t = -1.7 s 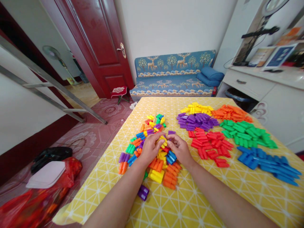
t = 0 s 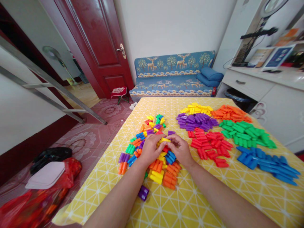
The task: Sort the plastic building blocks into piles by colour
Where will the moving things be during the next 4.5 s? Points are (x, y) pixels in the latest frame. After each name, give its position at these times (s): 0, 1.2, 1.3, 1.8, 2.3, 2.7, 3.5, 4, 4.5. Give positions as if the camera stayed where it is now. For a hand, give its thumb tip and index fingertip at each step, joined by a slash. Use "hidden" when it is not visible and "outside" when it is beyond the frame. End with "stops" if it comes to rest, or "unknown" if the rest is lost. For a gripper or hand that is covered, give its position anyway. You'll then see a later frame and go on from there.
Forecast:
yellow plastic block: (165, 141) (165, 140) (165, 141) (165, 140) (165, 140) (165, 140) (165, 138) (185, 114) (196, 106)
right hand: (168, 142)/(166, 140) (167, 143)/(167, 140) (167, 143)/(167, 140) (167, 143)/(166, 139) (167, 143)/(166, 139) (167, 143)/(166, 139) (168, 141)/(166, 137) (188, 115)/(190, 113) (198, 106)/(198, 104)

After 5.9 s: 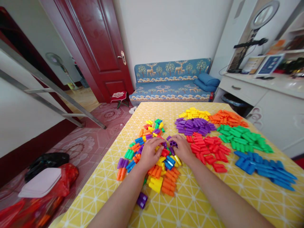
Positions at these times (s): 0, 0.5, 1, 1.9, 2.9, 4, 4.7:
purple plastic block: (172, 144) (172, 143) (170, 146) (167, 145) (167, 146) (167, 144) (167, 141)
purple plastic block: hidden (166, 143) (160, 146) (161, 145) (161, 146) (161, 146) (159, 144)
left hand: (163, 147)/(166, 142) (163, 147)/(166, 141) (165, 148)/(165, 138) (162, 147)/(166, 141) (168, 152)/(166, 142) (167, 150)/(166, 144) (162, 146)/(164, 140)
right hand: (175, 146)/(168, 142) (175, 147)/(169, 142) (165, 147)/(163, 143) (165, 144)/(161, 139) (169, 140)/(164, 137) (166, 145)/(162, 139) (165, 144)/(165, 142)

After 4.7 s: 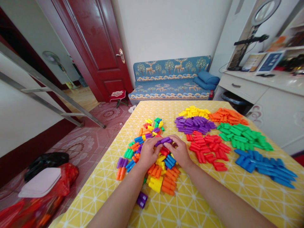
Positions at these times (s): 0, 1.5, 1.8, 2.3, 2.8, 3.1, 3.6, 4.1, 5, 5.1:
purple plastic block: (167, 140) (173, 136) (170, 138) (174, 123) (174, 119) (176, 118) (205, 118) hidden hidden hidden
right hand: (165, 143)/(165, 141) (172, 136)/(172, 134) (172, 137)/(171, 133) (172, 126)/(173, 119) (173, 124)/(172, 119) (174, 120)/(174, 116) (201, 117)/(203, 114) (205, 120)/(206, 116) (166, 148)/(164, 141) (166, 148)/(165, 144)

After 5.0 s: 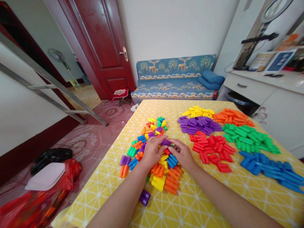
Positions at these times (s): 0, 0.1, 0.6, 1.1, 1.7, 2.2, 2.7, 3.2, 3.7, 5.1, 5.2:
left hand: (166, 146)/(168, 137) (167, 146)/(167, 136) (167, 146)/(170, 140) (167, 147)/(170, 140) (167, 150)/(171, 141) (166, 149)/(172, 142) (166, 148)/(171, 142) (166, 148)/(171, 142) (167, 149)/(171, 142) stops
right hand: (169, 147)/(167, 141) (169, 147)/(168, 143) (169, 148)/(169, 145) (169, 148)/(169, 145) (170, 148)/(168, 146) (170, 148)/(168, 146) (170, 149)/(168, 146) (170, 149)/(168, 146) (170, 148)/(168, 146) (174, 144)/(173, 140) (174, 143)/(174, 140)

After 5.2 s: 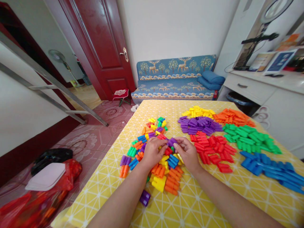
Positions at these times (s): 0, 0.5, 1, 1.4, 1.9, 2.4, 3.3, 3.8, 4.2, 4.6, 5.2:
purple plastic block: (172, 142) (184, 131) (201, 115) hidden hidden hidden hidden hidden hidden hidden hidden
left hand: (167, 146)/(169, 143) (167, 146)/(170, 146) (167, 146)/(170, 146) (167, 143)/(170, 142) (147, 133)/(160, 133) (166, 125)/(168, 119) (162, 138)/(168, 138) (166, 135)/(168, 133) (166, 137)/(169, 133) (165, 137)/(167, 132) (164, 132)/(167, 131)
right hand: (175, 143)/(174, 140) (184, 133)/(184, 129) (198, 117)/(198, 116) (174, 161)/(174, 141) (164, 156)/(166, 137) (170, 139)/(172, 130) (167, 139)/(167, 133) (168, 134)/(168, 128) (168, 134)/(168, 127) (169, 131)/(168, 129) (171, 132)/(173, 129)

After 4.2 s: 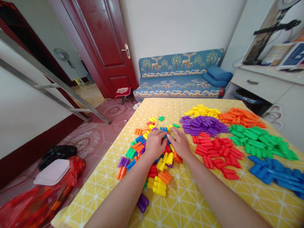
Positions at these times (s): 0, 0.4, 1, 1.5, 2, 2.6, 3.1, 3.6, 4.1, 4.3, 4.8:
yellow plastic block: (171, 127) (170, 127) (171, 131) (169, 134) (168, 133) (171, 131) (174, 130) (169, 134) (170, 134) (172, 134) (173, 133)
green plastic block: hidden hidden hidden hidden (160, 138) (160, 138) (162, 134) (164, 133) stops
right hand: (168, 135)/(169, 128) (169, 132)/(169, 129) (172, 133)/(174, 130) (175, 132)/(171, 132) (169, 136)/(169, 131) (172, 133)/(173, 127) (175, 131)/(177, 127) (168, 137)/(167, 129) (167, 137)/(168, 133) (168, 136)/(170, 133) (170, 135)/(172, 132)

